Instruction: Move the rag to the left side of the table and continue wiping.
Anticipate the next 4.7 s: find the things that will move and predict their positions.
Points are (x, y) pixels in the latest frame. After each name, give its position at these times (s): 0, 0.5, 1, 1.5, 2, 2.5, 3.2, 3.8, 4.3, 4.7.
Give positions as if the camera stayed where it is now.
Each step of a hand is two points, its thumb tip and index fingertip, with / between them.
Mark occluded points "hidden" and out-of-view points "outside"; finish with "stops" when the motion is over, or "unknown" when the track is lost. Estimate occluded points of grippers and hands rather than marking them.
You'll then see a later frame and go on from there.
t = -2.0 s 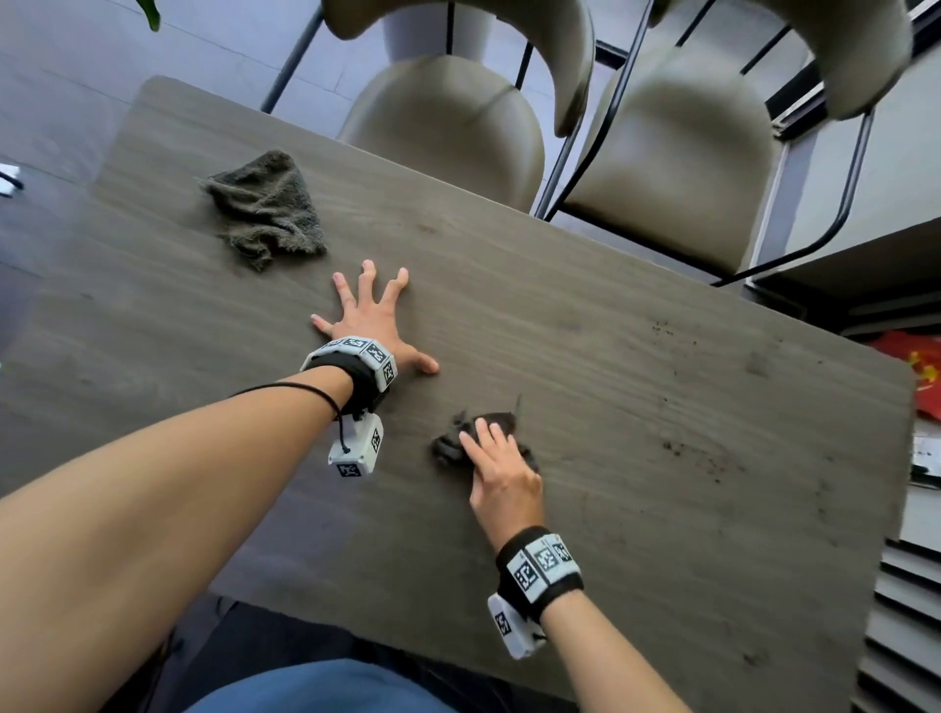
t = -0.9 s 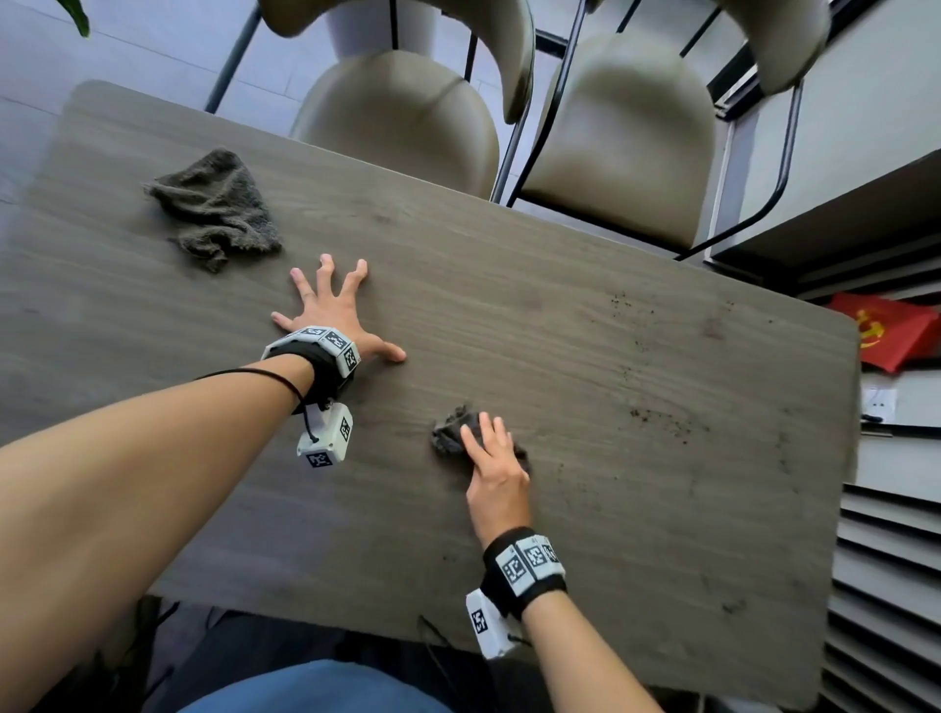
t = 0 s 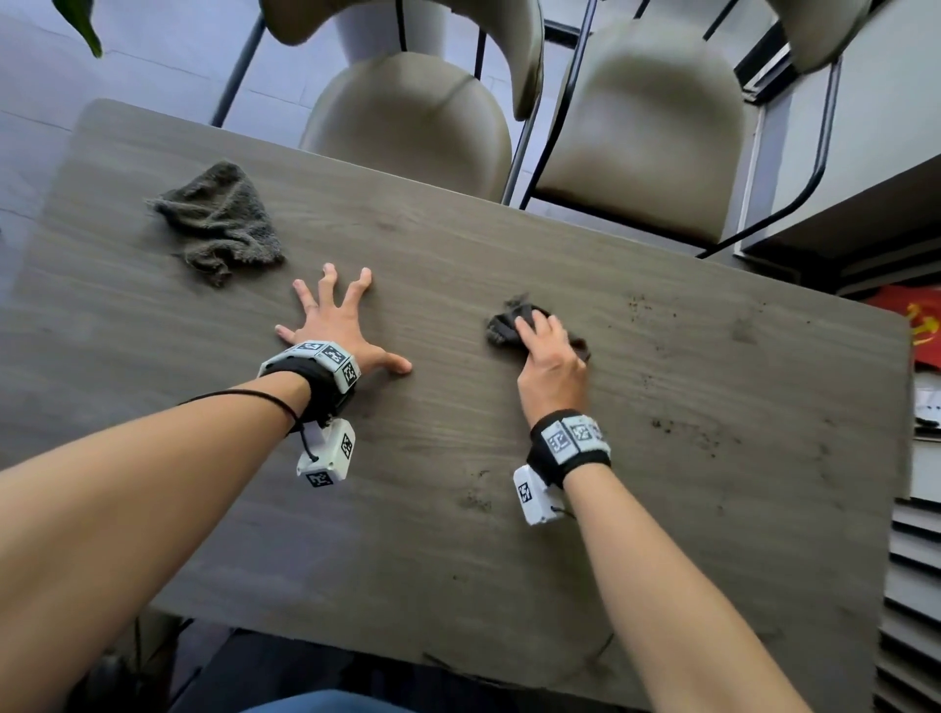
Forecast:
small dark gray rag: (526, 329) (496, 355) (531, 382) (522, 375) (520, 433) (487, 435) (441, 536) (386, 348) (409, 551) (383, 340)
left hand: (413, 373)/(370, 275) (414, 375)/(371, 276) (414, 375)/(371, 275) (411, 374)/(369, 275) (411, 378)/(372, 279) (390, 432)/(368, 343) (386, 451)/(367, 370) (303, 458)/(310, 411) (310, 459)/(298, 405) (290, 467)/(274, 416)
right hand: (538, 356)/(520, 324) (528, 377)/(495, 350) (539, 408)/(523, 377) (544, 400)/(529, 371) (526, 462)/(519, 434) (511, 461)/(497, 432) (457, 572)/(431, 535) (410, 365)/(389, 339) (441, 579)/(393, 558) (386, 358)/(374, 322)

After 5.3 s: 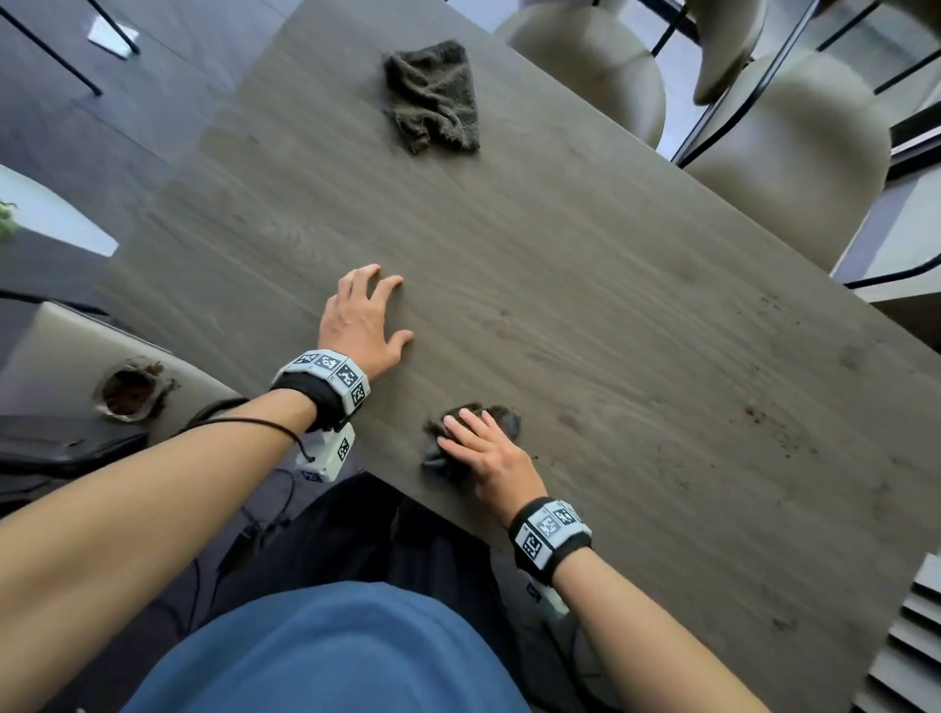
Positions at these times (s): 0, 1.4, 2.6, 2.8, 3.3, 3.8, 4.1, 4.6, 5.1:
small dark gray rag: (468, 440) (511, 437) (625, 422) (581, 477) (622, 503) (519, 515) (572, 527) (484, 517) (584, 451)
left hand: (409, 334)/(393, 280) (451, 426)/(429, 317) (487, 453)/(503, 351) (486, 453)/(503, 350) (488, 455)/(502, 351) (488, 453)/(502, 357) stops
right hand: (483, 463)/(442, 444) (542, 438)/(516, 431) (635, 465)/(626, 425) (577, 526)/(580, 490) (634, 539)/(637, 511) (500, 546)/(514, 521) (562, 559)/(581, 540) (466, 544)/(486, 524) (575, 476)/(581, 452)

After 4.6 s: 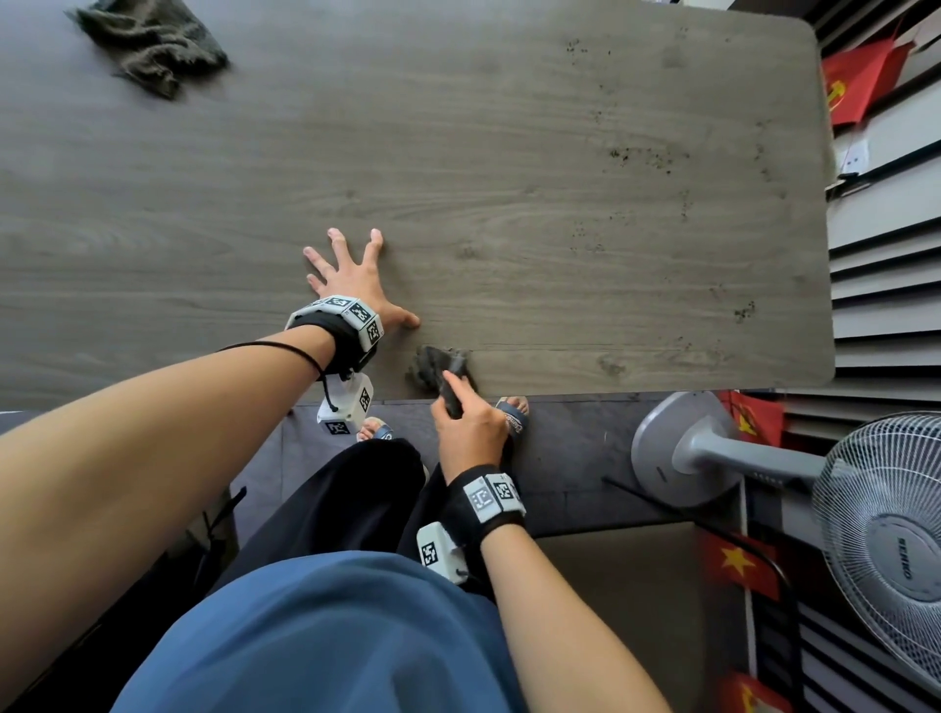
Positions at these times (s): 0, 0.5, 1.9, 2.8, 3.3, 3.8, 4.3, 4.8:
small dark gray rag: (440, 370) (493, 268) (427, 340) (444, 261) (439, 221) (361, 275) (421, 196) (434, 296)
left hand: (416, 324)/(375, 235) (418, 321)/(377, 233) (414, 315)/(378, 241) (368, 303)/(359, 248) (332, 289)/(336, 258) (330, 291)/(334, 257) (354, 311)/(341, 258) (395, 295)/(384, 248)
right hand: (438, 402)/(444, 375) (499, 293)/(492, 272) (459, 354)/(445, 333) (461, 280)/(445, 260) (454, 240)/(445, 224) (364, 303)/(348, 288) (442, 202)/(432, 178) (448, 308)/(441, 290)

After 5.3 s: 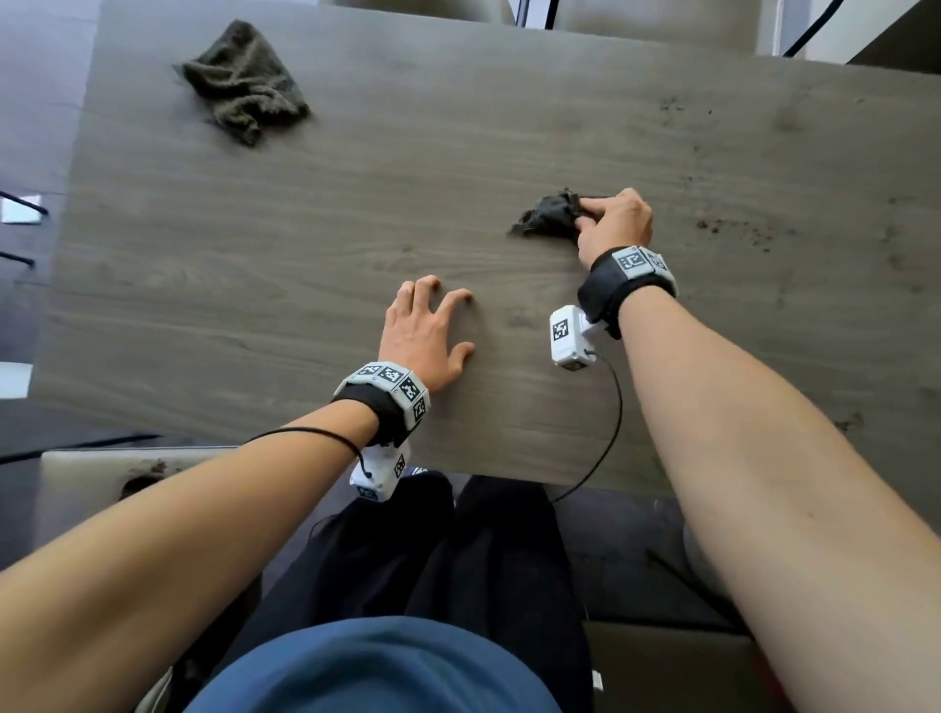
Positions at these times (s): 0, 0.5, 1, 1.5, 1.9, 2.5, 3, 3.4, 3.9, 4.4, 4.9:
small dark gray rag: (554, 216) (495, 349) (590, 158) (469, 268) (506, 213) (575, 103) (563, 188) (556, 59) (583, 170) (570, 22) (607, 189)
left hand: (469, 348)/(461, 297) (464, 340)/(435, 260) (486, 347)/(436, 254) (481, 337)/(430, 247) (478, 310)/(441, 240) (540, 229)/(513, 116) stops
right hand: (584, 216)/(586, 203) (501, 371)/(498, 354) (611, 172)/(616, 167) (479, 281)/(474, 267) (533, 224)/(529, 213) (601, 108)/(600, 99) (582, 200)/(572, 189) (590, 53)/(580, 48) (602, 189)/(593, 175) (601, 23)/(593, 20) (626, 206)/(620, 189)

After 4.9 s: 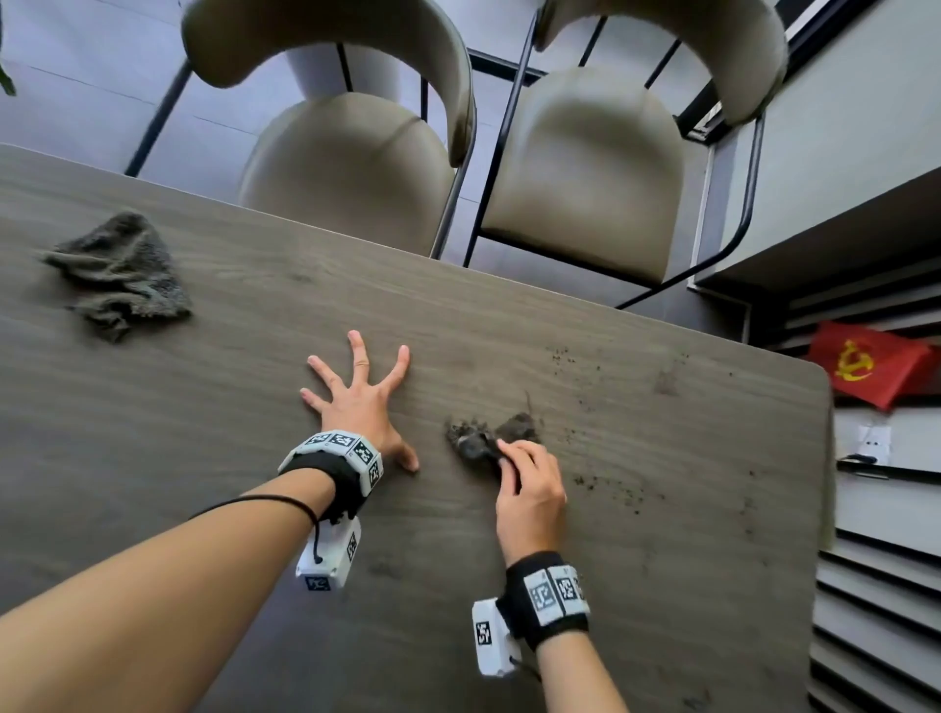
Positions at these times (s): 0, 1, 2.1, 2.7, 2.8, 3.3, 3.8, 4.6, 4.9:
small dark gray rag: (490, 441) (500, 398) (506, 382) (529, 275) (514, 345) (536, 411) (559, 335) (565, 396) (577, 411)
left hand: (423, 472)/(410, 346) (424, 475)/(412, 348) (426, 467)/(417, 330) (421, 474)/(417, 335) (423, 472)/(417, 335) (453, 450)/(420, 343) (501, 444)/(467, 324) stops
right hand: (505, 462)/(501, 445) (523, 415)/(517, 399) (517, 402)/(510, 382) (550, 285)/(544, 268) (541, 357)/(534, 338) (552, 439)/(534, 408) (575, 355)/(561, 332) (602, 402)/(584, 380) (598, 436)/(575, 407)

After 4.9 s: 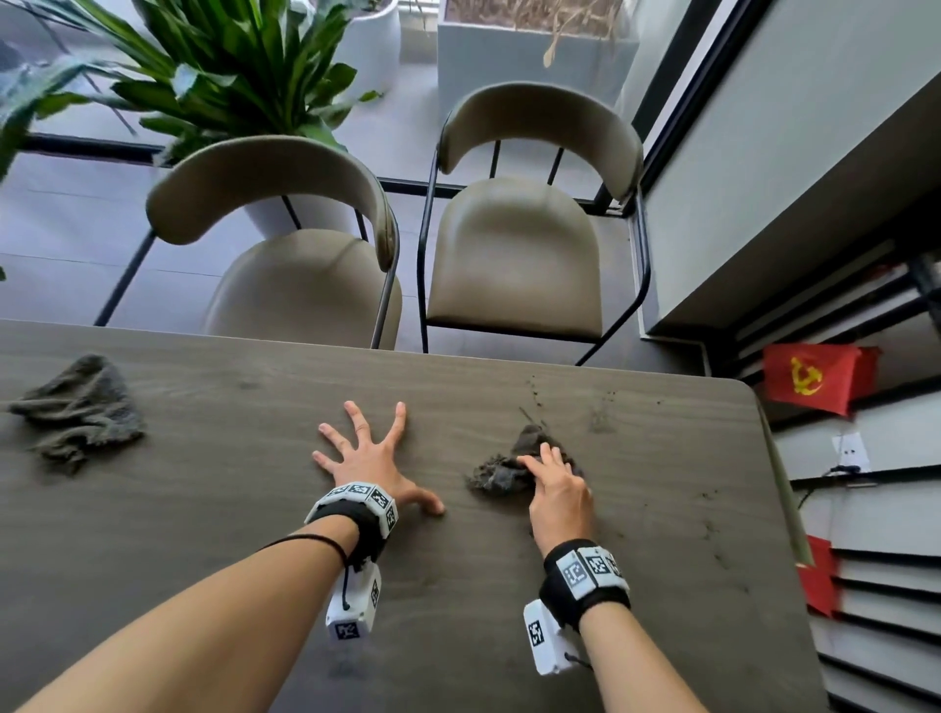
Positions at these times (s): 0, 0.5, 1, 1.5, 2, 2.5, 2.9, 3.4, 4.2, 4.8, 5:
small dark gray rag: (520, 463) (520, 404) (522, 436) (532, 402) (528, 434) (486, 362) (545, 456) (561, 386) (554, 351) (520, 621) (526, 529)
right hand: (546, 485)/(518, 460) (546, 414)/(522, 394) (560, 443)/(537, 417) (559, 416)/(533, 392) (553, 452)/(532, 425) (521, 362)/(500, 345) (575, 474)/(555, 448) (584, 393)/(563, 378) (590, 350)/(571, 334) (539, 651)/(513, 601) (546, 555)/(521, 514)

